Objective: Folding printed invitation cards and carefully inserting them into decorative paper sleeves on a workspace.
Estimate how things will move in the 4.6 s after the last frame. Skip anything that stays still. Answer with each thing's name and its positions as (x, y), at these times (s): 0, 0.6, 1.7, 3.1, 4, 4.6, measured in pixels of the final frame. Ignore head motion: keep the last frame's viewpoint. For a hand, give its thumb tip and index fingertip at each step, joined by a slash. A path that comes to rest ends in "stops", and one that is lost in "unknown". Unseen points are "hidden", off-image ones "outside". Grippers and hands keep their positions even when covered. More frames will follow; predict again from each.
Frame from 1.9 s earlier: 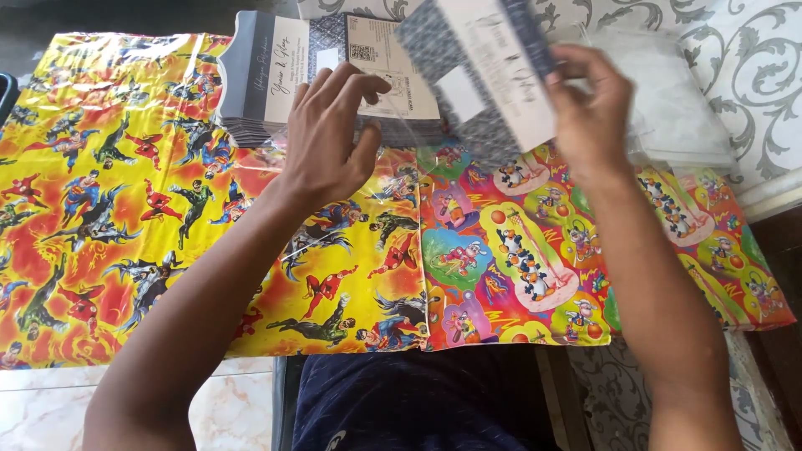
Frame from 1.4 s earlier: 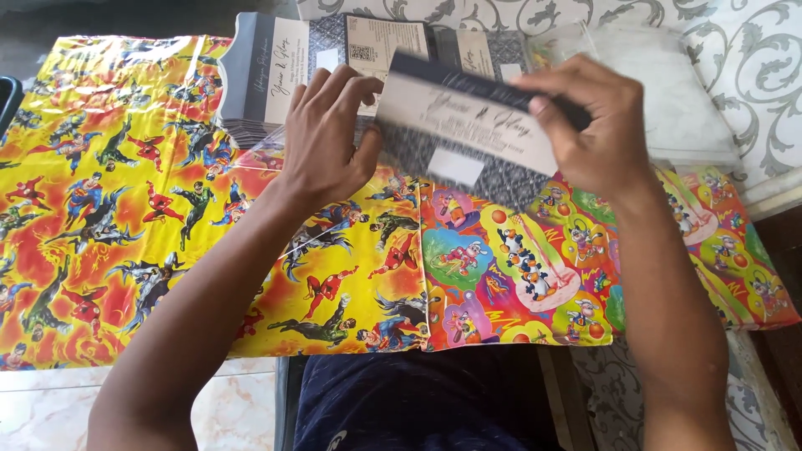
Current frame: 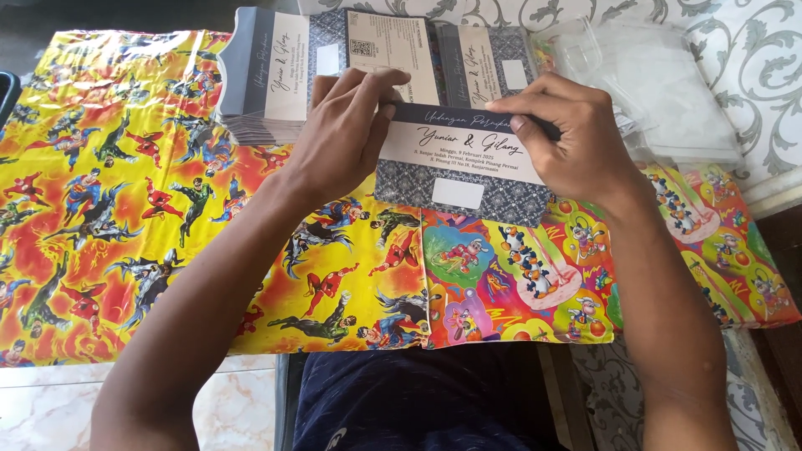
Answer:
navy and cream folded invitation card: (466, 163) (466, 174) (473, 131) (446, 131) (443, 106) (415, 118)
clear plastic sleeve: (313, 157) (322, 163) (330, 133) (352, 141) (359, 129) (353, 140)
left hand: (386, 106)/(403, 82) (407, 111)/(409, 85) (426, 198)/(396, 62) (437, 206)/(412, 81) (428, 194)/(397, 70) (434, 196)/(406, 81)
right hand: (514, 116)/(489, 102) (512, 125)/(485, 110) (540, 95)/(541, 63) (515, 95)/(511, 65) (511, 100)/(529, 65) (493, 117)/(495, 89)

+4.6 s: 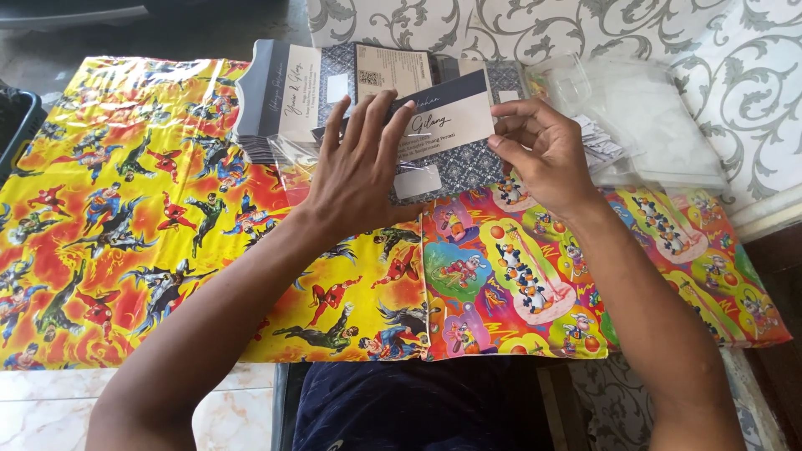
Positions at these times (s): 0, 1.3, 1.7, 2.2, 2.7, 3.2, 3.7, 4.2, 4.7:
navy and cream folded invitation card: (419, 140) (383, 169) (377, 175) (374, 179) (364, 181) (356, 198) (356, 194) stops
clear plastic sleeve: (361, 160) (375, 171) (373, 175) (371, 179) (368, 182) (361, 196) (361, 193) stops
small white paper label: hidden hidden hidden hidden hidden hidden (576, 127) (561, 100) (466, 153)
left hand: (435, 213)/(411, 108) (426, 214)/(419, 116) (430, 217)/(424, 120) (428, 217)/(424, 122) (426, 210)/(419, 114) (437, 220)/(416, 116) (410, 155)/(401, 115) (407, 150)/(389, 150) (410, 153)/(393, 152)
right hand: (490, 142)/(492, 116) (461, 171)/(452, 136) (456, 173)/(446, 144) (453, 178)/(443, 149) (509, 137)/(501, 127) (567, 122)/(591, 123) (583, 124)/(594, 126) (572, 100)/(575, 92) (482, 149)/(477, 139)

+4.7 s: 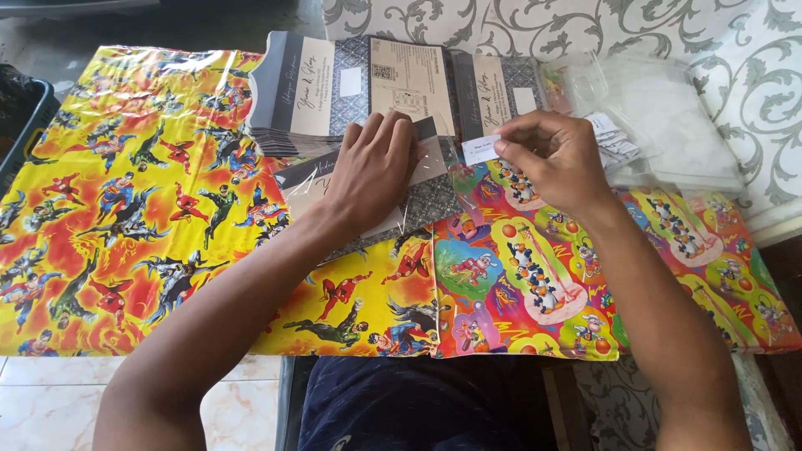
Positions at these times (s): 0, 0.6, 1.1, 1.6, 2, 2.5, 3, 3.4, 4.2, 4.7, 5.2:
navy and cream folded invitation card: (370, 185) (373, 190) (373, 191) (380, 189) (402, 197) (476, 236) (476, 246) stops
clear plastic sleeve: (375, 184) (378, 189) (378, 189) (385, 187) (406, 193) (475, 231) (474, 241) (473, 242) stops
small white paper label: (482, 149) (459, 176) (441, 191) (427, 212) (460, 196) (501, 191) (492, 199) stops
left hand: (426, 148)/(409, 147) (428, 150)/(412, 151) (424, 147)/(413, 146) (421, 139)/(403, 126) (411, 141)/(393, 110) (422, 179)/(418, 143) (408, 185)/(412, 172) (407, 180)/(417, 173) (408, 180)/(418, 181) (414, 179)/(417, 181) (417, 178)/(424, 177)
right hand: (500, 146)/(495, 136) (475, 168)/(471, 161) (468, 183)/(457, 180) (460, 187)/(471, 135) (481, 164)/(482, 152) (489, 156)/(482, 154) (476, 168)/(469, 166) (485, 171)/(471, 163) (489, 177)/(475, 172) (487, 176)/(475, 177) (489, 182)/(478, 183)

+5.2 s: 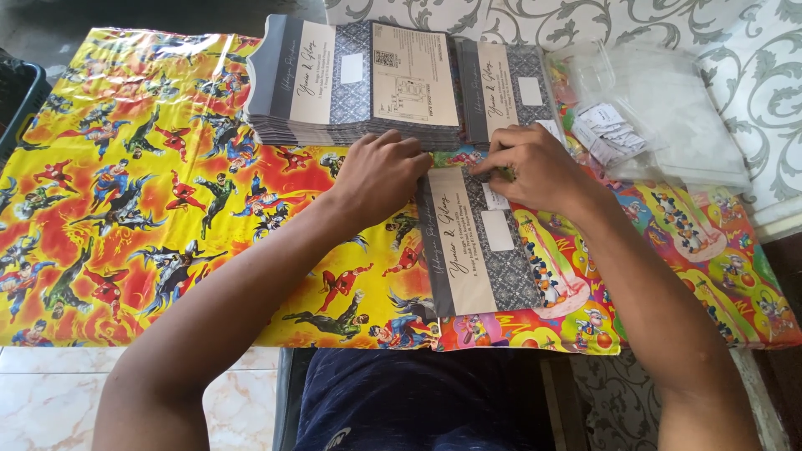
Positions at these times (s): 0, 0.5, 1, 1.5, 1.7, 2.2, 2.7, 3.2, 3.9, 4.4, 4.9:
navy and cream folded invitation card: (477, 241) (477, 241) (476, 242) (475, 244) (474, 244) (477, 244) (478, 244) (477, 244) (523, 234) stops
clear plastic sleeve: (477, 241) (477, 241) (476, 242) (475, 244) (474, 244) (477, 244) (478, 244) (477, 244) (523, 234) stops
small white paper label: (496, 197) (496, 197) (495, 199) (495, 200) (495, 201) (498, 201) (498, 200) (497, 201) (511, 181) hidden hidden
left hand: (420, 169)/(427, 168) (419, 180)/(427, 178) (405, 204)/(414, 198) (402, 208)/(412, 196) (401, 206)/(409, 198) (403, 202)/(413, 196) (404, 199)/(413, 193) (406, 204)/(418, 193) (439, 221)/(439, 216) (445, 235)/(438, 233) (434, 227)/(435, 228)
right hand: (493, 174)/(482, 174) (494, 177)/(482, 176) (501, 185)/(487, 185) (506, 187)/(495, 189) (509, 188)/(501, 190) (519, 185)/(513, 188) (523, 180)/(511, 174) (519, 187)/(512, 186) (531, 180)/(513, 172) (499, 167)/(508, 165) (448, 191)/(486, 192)

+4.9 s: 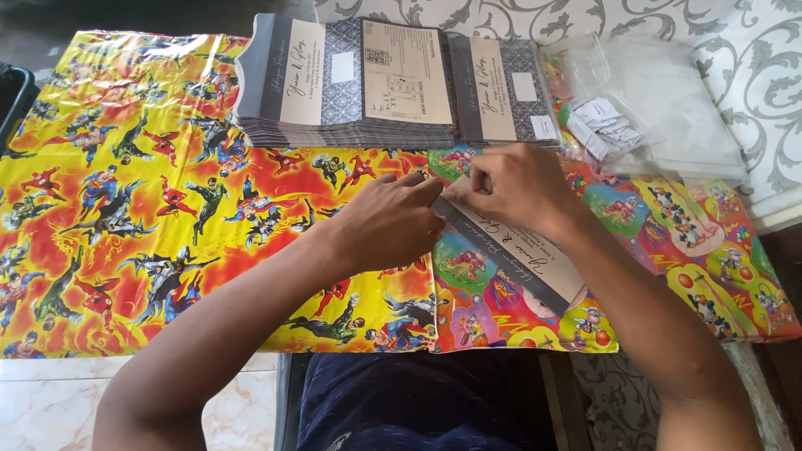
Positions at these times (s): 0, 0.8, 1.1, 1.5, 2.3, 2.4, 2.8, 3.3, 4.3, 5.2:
right hand: (442, 191)/(480, 190) (485, 155)/(523, 169) (493, 152)/(528, 168) (474, 167)/(507, 183) (471, 165)/(524, 184) (483, 158)/(531, 182) (492, 159)/(530, 184) (445, 207)/(487, 217) (449, 210)/(479, 223) (505, 140)/(519, 170)

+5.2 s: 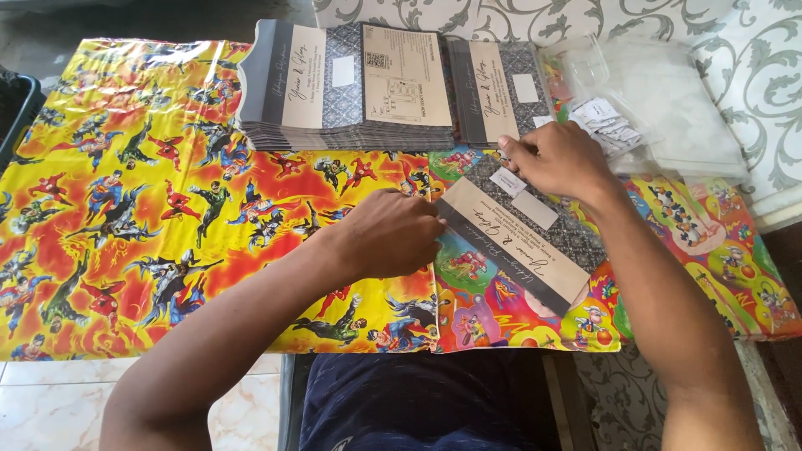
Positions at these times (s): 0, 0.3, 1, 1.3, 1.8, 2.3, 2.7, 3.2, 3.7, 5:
navy and cream folded invitation card: (521, 233) (520, 223) (494, 105) (481, 114) (502, 83) (482, 117) (488, 126) (487, 132) (497, 75) (503, 69)
clear plastic sleeve: (521, 233) (520, 223) (494, 105) (481, 114) (502, 83) (482, 117) (488, 126) (487, 132) (497, 75) (503, 69)
small white paper label: (508, 182) (509, 169) (545, 83) (479, 176) (433, 150) (406, 152) (409, 150) (412, 161) (442, 149) (487, 150)
left hand: (432, 242)/(433, 237) (430, 228)/(428, 224) (455, 177)/(412, 97) (426, 169)/(415, 107) (412, 113)/(377, 69) (412, 118)/(388, 79) (409, 111)/(391, 77) (409, 120)/(396, 82) (416, 136)/(404, 114) (427, 155)/(409, 109)
right hand: (504, 141)/(519, 171) (511, 150)/(512, 159) (557, 89)/(565, 72) (524, 116)/(536, 94) (538, 109)/(548, 116) (520, 139)/(518, 109) (513, 156)/(519, 116) (518, 156)/(512, 137) (540, 115)/(549, 119) (507, 118)/(517, 141)

